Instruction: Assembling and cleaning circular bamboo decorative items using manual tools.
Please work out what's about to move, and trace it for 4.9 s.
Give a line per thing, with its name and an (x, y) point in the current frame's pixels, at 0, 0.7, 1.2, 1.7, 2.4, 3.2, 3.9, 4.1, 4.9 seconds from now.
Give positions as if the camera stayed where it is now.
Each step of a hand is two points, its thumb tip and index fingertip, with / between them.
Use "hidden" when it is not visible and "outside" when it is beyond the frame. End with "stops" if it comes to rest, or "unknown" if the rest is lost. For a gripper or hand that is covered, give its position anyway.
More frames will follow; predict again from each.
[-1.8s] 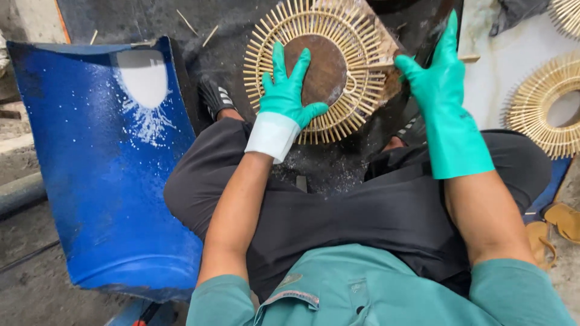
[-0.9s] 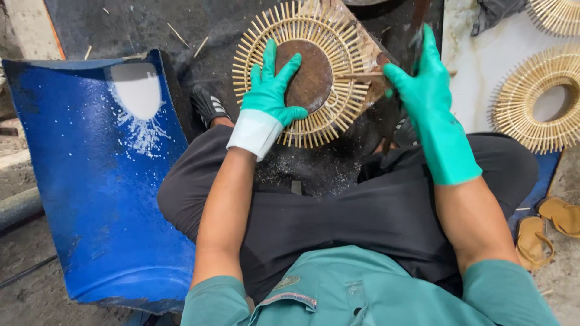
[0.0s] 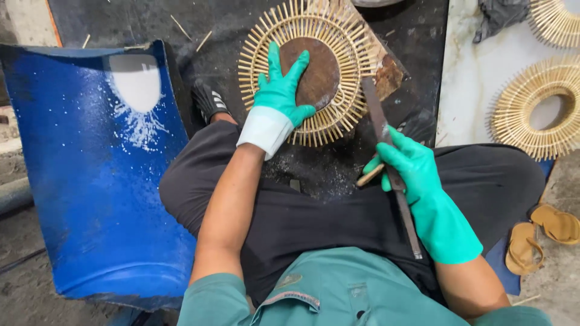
spoked bamboo ring with dark wooden center disc: (306, 72) (313, 71) (315, 70) (313, 71) (310, 77) (308, 75) (307, 80) (307, 82) (319, 73)
long dark metal file: (391, 163) (419, 56) (430, 56) (466, 122) (452, 142) (433, 163) (452, 151) (455, 143) hidden
flat bamboo stick: (384, 163) (410, 61) (426, 53) (396, 115) (374, 131) (361, 146) (382, 132) (390, 119) (389, 38)
left hand: (312, 113)/(308, 53) (320, 110)/(307, 51) (321, 112)/(318, 58) (319, 101)/(308, 47) (313, 105)/(315, 52) (314, 103)/(311, 50) (307, 110)/(304, 68) (305, 113)/(301, 68) (305, 100)/(295, 61)
right hand: (380, 146)/(378, 126) (394, 61)/(443, 17) (408, 53)/(439, 24) (417, 105)/(428, 91) (379, 119)/(379, 111) (367, 132)/(367, 125) (388, 119)/(388, 110) (396, 107)/(398, 98) (388, 43)/(402, 51)

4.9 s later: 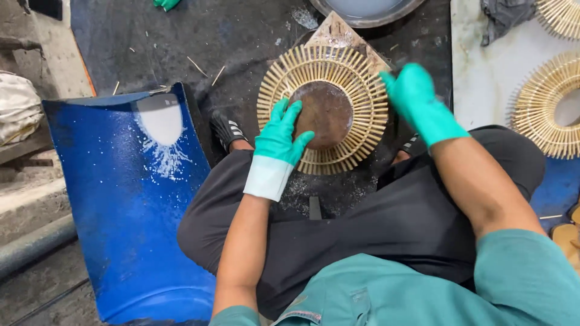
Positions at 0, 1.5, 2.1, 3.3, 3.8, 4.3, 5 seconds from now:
spoked bamboo ring with dark wooden center disc: (322, 111) (322, 124) (321, 111) (310, 125) (305, 116) (261, 97) (269, 93)
long dark metal file: hidden hidden hidden hidden hidden (328, 57) (342, 56)
flat bamboo stick: (388, 69) (365, 123) stops
left hand: (312, 137)/(299, 103) (323, 143)/(278, 90) (322, 129)/(266, 88) (297, 137)/(295, 115) (308, 123)/(299, 100) (264, 105)/(257, 88) (293, 120)/(278, 70)
right hand: (388, 72)/(403, 77) (371, 74)/(391, 81) (364, 124)/(391, 127) (309, 84)/(313, 92) (323, 81)/(331, 81) (339, 89)/(352, 78) (350, 79)/(354, 69)

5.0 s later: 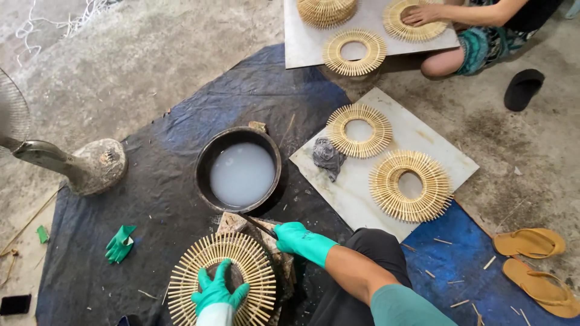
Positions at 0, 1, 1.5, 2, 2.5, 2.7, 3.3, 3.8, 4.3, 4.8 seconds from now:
spoked bamboo ring with dark wooden center disc: (223, 282) (223, 242) (225, 242) (228, 243) (225, 248) (225, 247) stops
long dark metal file: (267, 231) (317, 268) (306, 258) (306, 257) (310, 260) (310, 258) (309, 258) (305, 253) stops
left hand: (249, 292)/(225, 262) (245, 246)/(222, 224) (251, 249)/(229, 219) (252, 251)/(235, 219) (249, 253)/(229, 222) (249, 253)/(230, 221) (251, 249)/(233, 221) (252, 252)/(232, 219) (253, 250)/(237, 222) (253, 254)/(230, 220)
right hand: (280, 241)/(280, 234) (291, 241)/(286, 235) (292, 243)/(289, 237) (291, 245)/(289, 240) (292, 245)/(290, 239) (293, 244)/(291, 238) stops

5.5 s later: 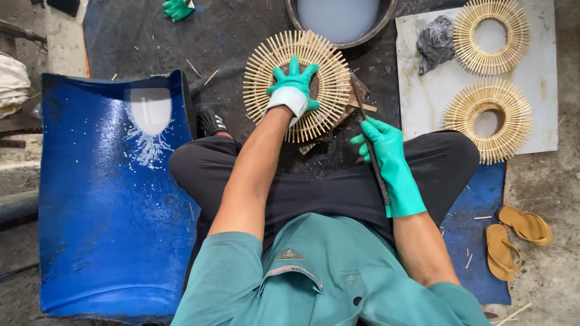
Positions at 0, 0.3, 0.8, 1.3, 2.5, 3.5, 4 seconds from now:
spoked bamboo ring with dark wooden center disc: (297, 86) (298, 87) (297, 87) (299, 84) (295, 97) stops
long dark metal file: (370, 140) (371, 136) (370, 141) (372, 136) (364, 159) (361, 147) (363, 159)
left hand: (317, 110)/(316, 66) (316, 113)/(315, 64) (320, 108)/(317, 66) (316, 111)/(316, 63) (314, 122)/(314, 78) stops
right hand: (367, 123)/(365, 117) (367, 122)/(364, 117) (368, 123)/(364, 119) (367, 122)/(363, 118) (363, 128)/(360, 122) (359, 128)/(355, 123) (363, 128)/(360, 122)

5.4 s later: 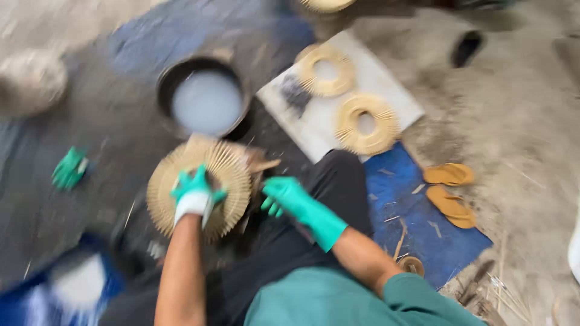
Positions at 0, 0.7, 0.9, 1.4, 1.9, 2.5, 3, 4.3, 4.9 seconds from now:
spoked bamboo ring with dark wooden center disc: (199, 190) (196, 178) (195, 179) (194, 179) (197, 181) (194, 184) (192, 183) stops
long dark metal file: (290, 216) (283, 192) (278, 188) (281, 189) (279, 183) (278, 188) (278, 189) (276, 193) (278, 194)
left hand: (228, 190)/(207, 164) (223, 187)/(195, 153) (223, 189)/(196, 153) (223, 186)/(198, 155) (222, 193)/(197, 156) (220, 191)/(204, 161) (219, 194)/(196, 158) (219, 194)/(197, 159) (219, 192)/(192, 158)
right hand: (268, 185)/(263, 183) (268, 177)/(266, 172) (267, 179)/(266, 171) (266, 177)/(264, 173) (267, 176)/(265, 171) (265, 179)/(263, 176) stops

